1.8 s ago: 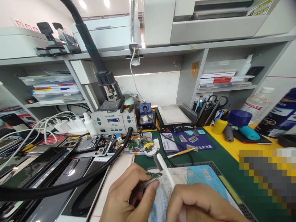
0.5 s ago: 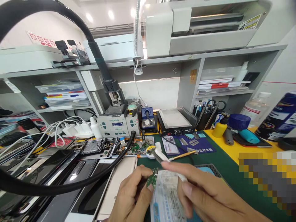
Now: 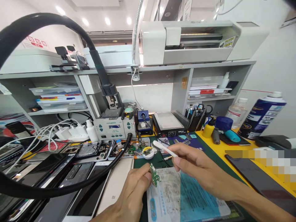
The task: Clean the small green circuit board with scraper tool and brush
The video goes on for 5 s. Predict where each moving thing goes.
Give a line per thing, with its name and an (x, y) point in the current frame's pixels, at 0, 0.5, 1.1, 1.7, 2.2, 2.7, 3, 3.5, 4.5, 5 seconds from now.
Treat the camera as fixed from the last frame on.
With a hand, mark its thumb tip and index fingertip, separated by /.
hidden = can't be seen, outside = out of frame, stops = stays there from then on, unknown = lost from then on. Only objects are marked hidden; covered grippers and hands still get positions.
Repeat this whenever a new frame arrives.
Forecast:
small green circuit board: (154, 176) (146, 177) (147, 177) (148, 177) (147, 177) (148, 177) (148, 177) (147, 177) stops
white toothbrush: (170, 154) (163, 159) (160, 165) stops
left hand: (151, 171)/(152, 188) (144, 174)/(140, 191) (146, 173)/(137, 188) (145, 173)/(137, 189) (144, 173)/(138, 189) (144, 173)/(138, 188) (144, 173)/(137, 187) (144, 173)/(137, 187) (144, 174)/(135, 186) (143, 171)/(135, 186)
right hand: (172, 156)/(163, 155) (164, 161)/(158, 167) (164, 169)/(155, 170) (164, 169)/(158, 176) (163, 169)/(157, 175) (165, 169)/(159, 178) (165, 169)/(159, 179) (165, 169)/(162, 181) stops

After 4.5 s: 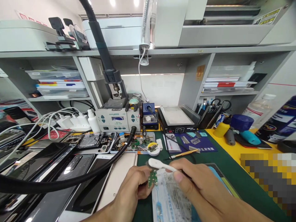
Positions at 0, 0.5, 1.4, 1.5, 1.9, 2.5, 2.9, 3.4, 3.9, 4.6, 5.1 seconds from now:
small green circuit board: (152, 178) (151, 178) (150, 178) (150, 178) (150, 178) (149, 178) (149, 178) (148, 178) (147, 177) stops
left hand: (150, 176)/(139, 187) (149, 172)/(140, 188) (149, 173)/(138, 187) (149, 173)/(137, 186) (148, 174)/(138, 188) (147, 174)/(137, 186) (146, 175)/(138, 188) stops
right hand: (177, 172)/(172, 184) (178, 172)/(174, 185) (179, 173)/(175, 186) (180, 173)/(174, 186) (180, 173)/(175, 186) (180, 174)/(176, 188) (181, 174)/(177, 187) (180, 174)/(176, 187) (179, 174)/(176, 187) (182, 175)/(176, 186) (182, 175)/(177, 187)

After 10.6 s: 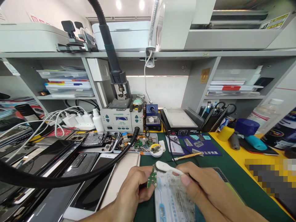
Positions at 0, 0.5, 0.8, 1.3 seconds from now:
left hand: (151, 176)/(144, 191) (151, 177)/(146, 194) (152, 176)/(148, 195) (152, 176)/(149, 195)

